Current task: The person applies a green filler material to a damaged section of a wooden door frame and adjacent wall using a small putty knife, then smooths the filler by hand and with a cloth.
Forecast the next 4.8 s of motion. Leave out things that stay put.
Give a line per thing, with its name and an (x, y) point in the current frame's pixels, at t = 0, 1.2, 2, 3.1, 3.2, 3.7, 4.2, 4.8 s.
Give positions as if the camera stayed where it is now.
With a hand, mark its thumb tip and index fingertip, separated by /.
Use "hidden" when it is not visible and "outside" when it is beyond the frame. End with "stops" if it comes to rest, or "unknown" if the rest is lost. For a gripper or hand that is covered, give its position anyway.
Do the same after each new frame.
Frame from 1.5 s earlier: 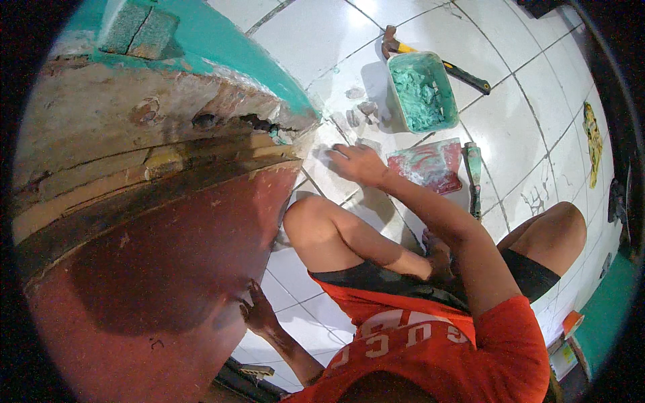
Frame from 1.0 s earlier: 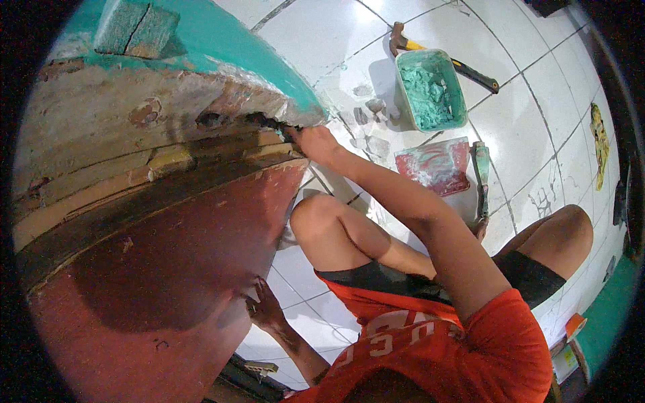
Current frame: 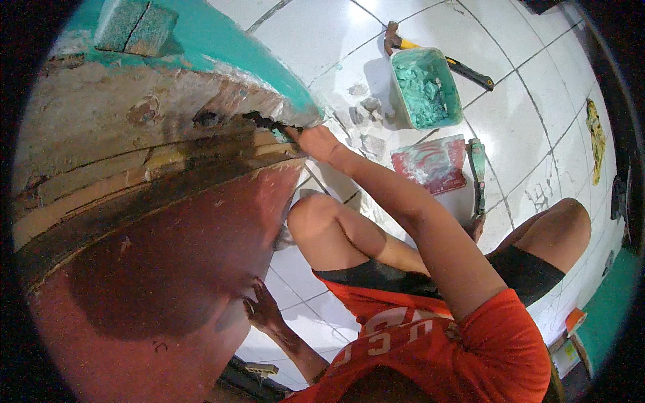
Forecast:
small grey stone chip: (284, 131) (287, 135) (317, 142) hidden hidden hidden hidden hidden
small grey stone chip: hidden hidden hidden (333, 124) (329, 124) (294, 140) (296, 146) (289, 132)
right hand: (296, 140)/(283, 126) (304, 147)/(290, 135) (321, 151)/(322, 138) (338, 137)/(333, 130) (333, 140)/(329, 133) (300, 136)/(296, 129) (313, 154)/(307, 144) (306, 148)/(291, 129)

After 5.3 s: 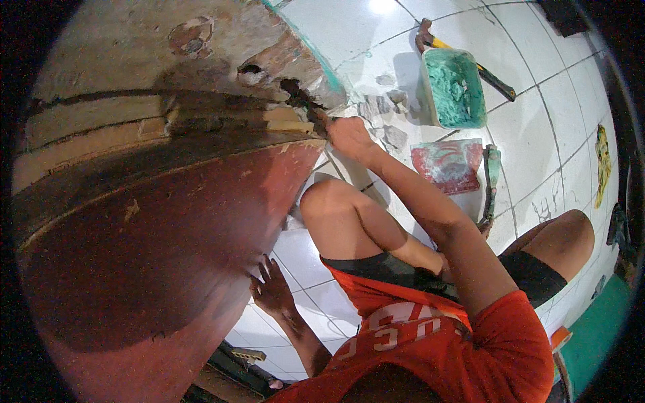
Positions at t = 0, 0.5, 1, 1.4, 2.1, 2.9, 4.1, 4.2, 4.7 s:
black-handled putty knife: (491, 182) (491, 182) (491, 182) (491, 182) (491, 182) (497, 168) (495, 117) (497, 104) (474, 93)
left hand: (251, 279)/(248, 266) (251, 280)/(250, 268) (252, 281)/(251, 271) (306, 253)/(298, 236) (326, 235)/(317, 221) (491, 159)/(480, 148) (435, 142)/(427, 134) (425, 128)/(411, 117) (429, 110)/(415, 90)
right hand: (331, 132)/(317, 108) (331, 130)/(315, 108) (335, 129)/(315, 106) (322, 127)/(312, 114) (415, 141)/(418, 142) (493, 183)/(502, 177) (496, 125)/(492, 110) (494, 111)/(489, 101) (474, 101)/(474, 100)

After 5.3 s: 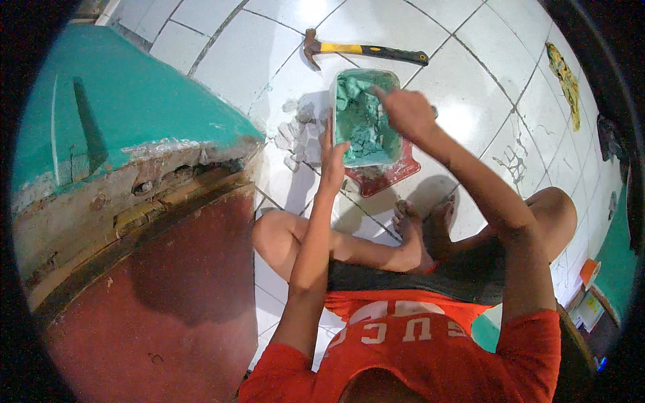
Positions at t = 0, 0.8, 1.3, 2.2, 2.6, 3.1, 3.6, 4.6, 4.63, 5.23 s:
plastic tub of green filler: (366, 118) (353, 160) (338, 151) (338, 155) (340, 150) (334, 150) (358, 163) (362, 167) (364, 168) (359, 157)
black-handled putty knife: (381, 96) (373, 128) (368, 147) (361, 145) (358, 139) (367, 141) (364, 146) (370, 131) (367, 138) (375, 122)
left hand: (345, 142)/(332, 114) (330, 187)/(312, 157) (318, 180)/(304, 158) (321, 182)/(314, 159) (322, 184)/(311, 159) (314, 181)/(307, 159) (336, 186)/(321, 156) (342, 192)/(328, 156) (342, 191)/(329, 156) (334, 184)/(323, 154)
right hand: (394, 108)/(376, 89) (380, 131)/(368, 116) (381, 148)/(368, 133) (374, 147)/(365, 135) (360, 148)/(356, 135) (377, 144)/(370, 136) (369, 147)/(363, 136) (370, 139)/(370, 135) (367, 144)/(369, 140) (381, 124)/(378, 120)

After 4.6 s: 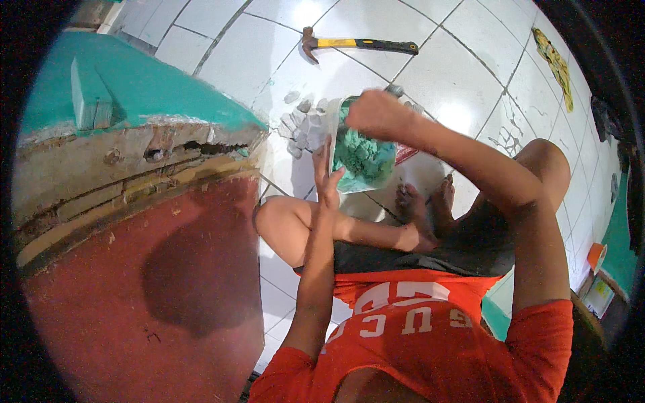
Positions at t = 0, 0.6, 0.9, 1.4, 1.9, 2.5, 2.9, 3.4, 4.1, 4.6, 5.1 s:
plastic tub of green filler: (362, 145) (357, 136) (350, 137) (344, 134) (354, 139) (346, 135) (340, 137) (347, 137) (357, 138) stops
black-handled putty knife: (363, 112) (369, 98) (363, 107) (368, 106) (355, 119) (355, 92) (356, 129) (358, 115) (362, 96) (355, 124) (346, 107)
left hand: (343, 169)/(328, 138) (335, 163)/(323, 137) (331, 168)/(318, 140) (330, 167)/(312, 140) (338, 172)/(319, 139) (334, 168)/(313, 137) (325, 163)/(306, 140) (332, 167)/(313, 138) (340, 169)/(323, 135) (335, 166)/(320, 138) (335, 165)/(327, 138)
right hand: (364, 121)/(365, 118) (375, 104)/(372, 100) (376, 116)/(368, 112) (374, 115)/(369, 110) (359, 122)/(354, 118) (362, 98)/(360, 95) (368, 133)/(360, 129) (363, 119)/(363, 116) (367, 101)/(370, 101) (361, 127)/(363, 127) (349, 114)/(352, 115)

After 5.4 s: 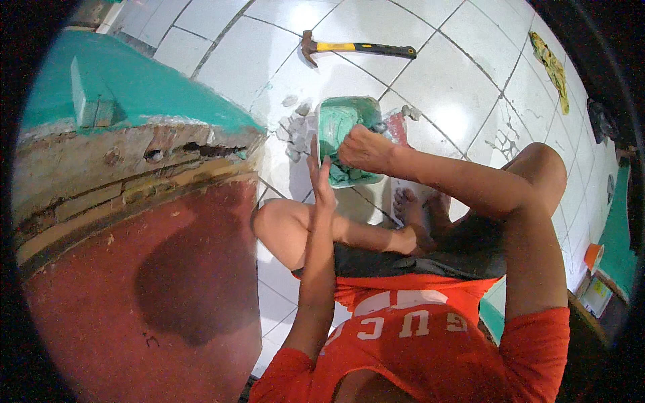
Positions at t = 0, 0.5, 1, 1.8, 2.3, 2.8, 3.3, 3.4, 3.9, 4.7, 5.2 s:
plastic tub of green filler: (350, 142) (346, 141) (352, 153) (341, 138) (336, 134) (329, 135) (318, 134) (311, 134) (330, 133) (348, 141) (341, 141)
black-handled putty knife: (351, 148) (370, 128) (380, 165) (372, 167) (367, 143) (378, 146) (402, 142) (415, 142) (371, 115) (375, 161) (369, 166)
left hand: (326, 161)/(318, 140) (327, 164)/(311, 140) (325, 164)/(302, 144) (323, 166)/(313, 144) (312, 162)/(317, 150) (301, 164)/(309, 152) (297, 165)/(303, 154) (298, 164)/(299, 153) (320, 159)/(299, 137) (321, 160)/(316, 147) (317, 161)/(312, 144)
right hand: (352, 153)/(356, 151) (378, 131)/(375, 129) (388, 168)/(392, 164) (370, 174)/(370, 168) (391, 152)/(367, 142) (406, 156)/(377, 149) (434, 157)/(402, 144) (438, 153)/(413, 141) (396, 119)/(375, 109) (386, 178)/(385, 168) (379, 186)/(377, 179)

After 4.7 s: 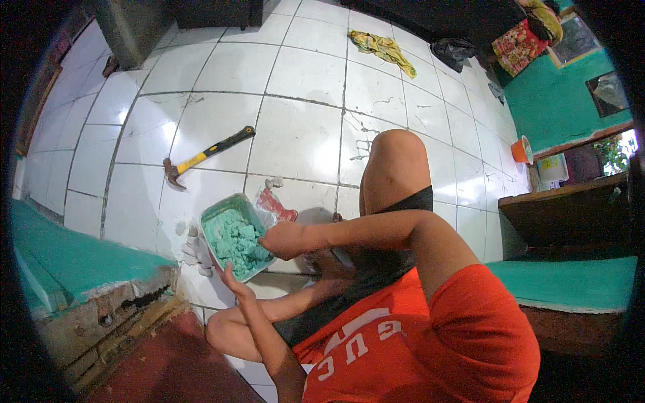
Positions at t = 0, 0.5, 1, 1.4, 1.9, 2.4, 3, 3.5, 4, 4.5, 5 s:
black-handled putty knife: (262, 243) (259, 250) (259, 249) (260, 252) (253, 235) (256, 229) (256, 227) (254, 227) (247, 230) (251, 230) (257, 236)
right hand: (279, 251)/(273, 244) (277, 261)/(272, 256) (276, 261)/(272, 257) (276, 261)/(273, 257) (266, 236)/(262, 233) (270, 230)/(265, 226) (268, 229)/(264, 225) (265, 229)/(265, 226) (257, 234)/(255, 229) (260, 231)/(260, 227) (266, 236)/(267, 232)

